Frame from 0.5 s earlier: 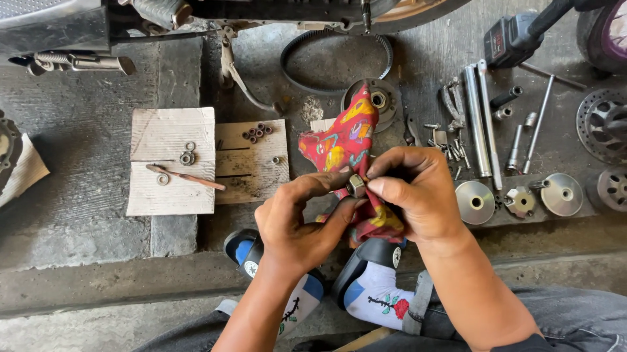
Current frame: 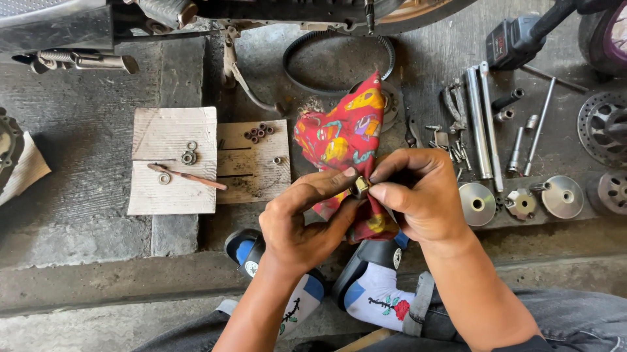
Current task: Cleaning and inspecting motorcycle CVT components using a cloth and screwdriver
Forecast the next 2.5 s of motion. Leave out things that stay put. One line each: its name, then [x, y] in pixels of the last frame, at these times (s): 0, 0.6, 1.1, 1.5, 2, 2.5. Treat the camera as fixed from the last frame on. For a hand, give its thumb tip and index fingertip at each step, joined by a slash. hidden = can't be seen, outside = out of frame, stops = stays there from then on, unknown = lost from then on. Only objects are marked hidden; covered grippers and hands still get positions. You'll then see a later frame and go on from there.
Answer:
red patterned cloth: [348, 147] [340, 149] [341, 148] [339, 146] [343, 135] [325, 140]
left hand: [364, 197]/[344, 190] [356, 189]/[349, 203] [359, 189]/[358, 183] [360, 190]/[346, 192] [343, 179]/[336, 179] [345, 188]/[337, 196]
right hand: [369, 197]/[377, 183] [370, 191]/[370, 179] [372, 193]/[369, 179] [376, 194]/[373, 177] [359, 180]/[358, 179] [358, 145]/[355, 142]

